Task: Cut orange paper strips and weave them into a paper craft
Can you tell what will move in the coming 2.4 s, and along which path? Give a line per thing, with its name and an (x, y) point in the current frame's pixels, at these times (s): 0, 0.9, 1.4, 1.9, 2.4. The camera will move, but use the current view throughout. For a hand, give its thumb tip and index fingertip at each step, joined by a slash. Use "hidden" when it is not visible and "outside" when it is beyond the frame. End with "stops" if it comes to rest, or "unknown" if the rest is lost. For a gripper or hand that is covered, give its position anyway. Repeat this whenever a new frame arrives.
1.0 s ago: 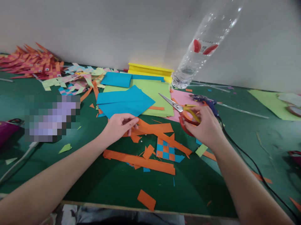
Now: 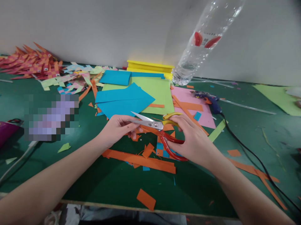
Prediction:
scissors with red and yellow handles: (161, 127) (161, 126) (163, 124) (182, 107) (178, 112)
folded orange paper strip: (154, 131) (155, 131) (155, 130) (161, 133) (161, 129)
left hand: (140, 125)/(143, 126) (142, 124)/(141, 126) (141, 121)/(139, 128) (138, 117)/(136, 123) (140, 121)/(138, 119)
right hand: (166, 136)/(165, 122) (167, 136)/(165, 124) (170, 133)/(168, 124) (184, 117)/(189, 108) (183, 118)/(186, 111)

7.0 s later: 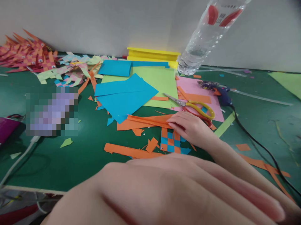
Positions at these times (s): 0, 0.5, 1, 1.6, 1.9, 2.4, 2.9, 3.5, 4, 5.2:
folded orange paper strip: (154, 121) (154, 122) (155, 122) (155, 120) (152, 120) (148, 121) (149, 122) (141, 116) (140, 114) (136, 109)
right hand: (171, 124)/(168, 125) (171, 124)/(167, 124) (171, 124)/(167, 124) (163, 125)/(158, 127) (158, 125)/(155, 128) (163, 121)/(160, 119) (166, 120)/(165, 120) (179, 112)/(174, 111) (189, 109)/(197, 109) (189, 110)/(195, 103)

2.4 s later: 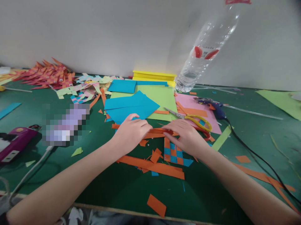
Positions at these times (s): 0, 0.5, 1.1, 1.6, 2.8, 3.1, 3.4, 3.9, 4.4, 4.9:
scissors with red and yellow handles: (185, 117) (185, 117) (185, 117) (185, 117) (186, 115) (186, 116) (184, 119) (181, 127) (180, 131) (180, 132)
folded orange paper strip: (151, 133) (152, 133) (145, 128) (144, 126) (140, 122) (139, 126) (138, 129) (132, 135) (138, 135) (139, 134)
left hand: (146, 127)/(150, 131) (149, 132)/(149, 133) (141, 126)/(141, 127) (142, 127)/(141, 127) (137, 121)/(140, 121) (135, 122)/(138, 122) (134, 122)/(137, 125) (133, 122)/(131, 125) (144, 129)/(141, 127) (144, 131)/(144, 128)
right hand: (165, 132)/(162, 131) (168, 132)/(167, 132) (178, 124)/(174, 124) (187, 122)/(195, 122) (188, 123)/(193, 117) (189, 123)/(193, 115) (189, 126)/(190, 117) (189, 133)/(185, 124) (190, 137)/(184, 127) (190, 139)/(184, 127)

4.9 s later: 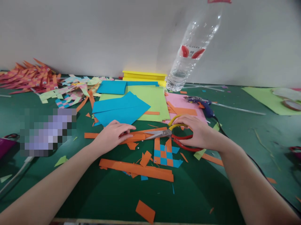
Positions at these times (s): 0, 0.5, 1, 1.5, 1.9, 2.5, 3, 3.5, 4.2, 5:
scissors with red and yellow handles: (170, 133) (168, 132) (166, 131) (165, 131) (165, 132) (163, 133) stops
left hand: (133, 134)/(134, 130) (132, 129)/(131, 129) (130, 129)/(132, 129) (127, 130)/(140, 132) (126, 131)/(140, 132) (126, 130)/(141, 132) (125, 130)/(141, 132) (125, 130)/(141, 132) (126, 130)/(139, 131) (128, 132)/(141, 133)
right hand: (180, 139)/(173, 127) (178, 138)/(172, 127) (174, 138)/(168, 126) (173, 137)/(166, 125) (174, 136)/(166, 125) (170, 138)/(164, 127) (168, 138)/(163, 127) (168, 139)/(164, 127) (170, 139)/(166, 128) (168, 139)/(163, 129)

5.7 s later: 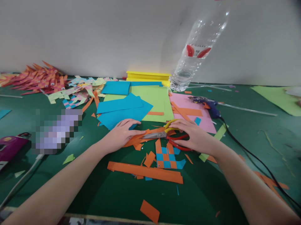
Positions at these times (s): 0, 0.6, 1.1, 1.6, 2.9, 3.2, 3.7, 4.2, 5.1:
folded orange paper strip: (137, 137) (136, 137) (137, 137) (137, 137) (138, 137) (138, 136) (149, 131) stops

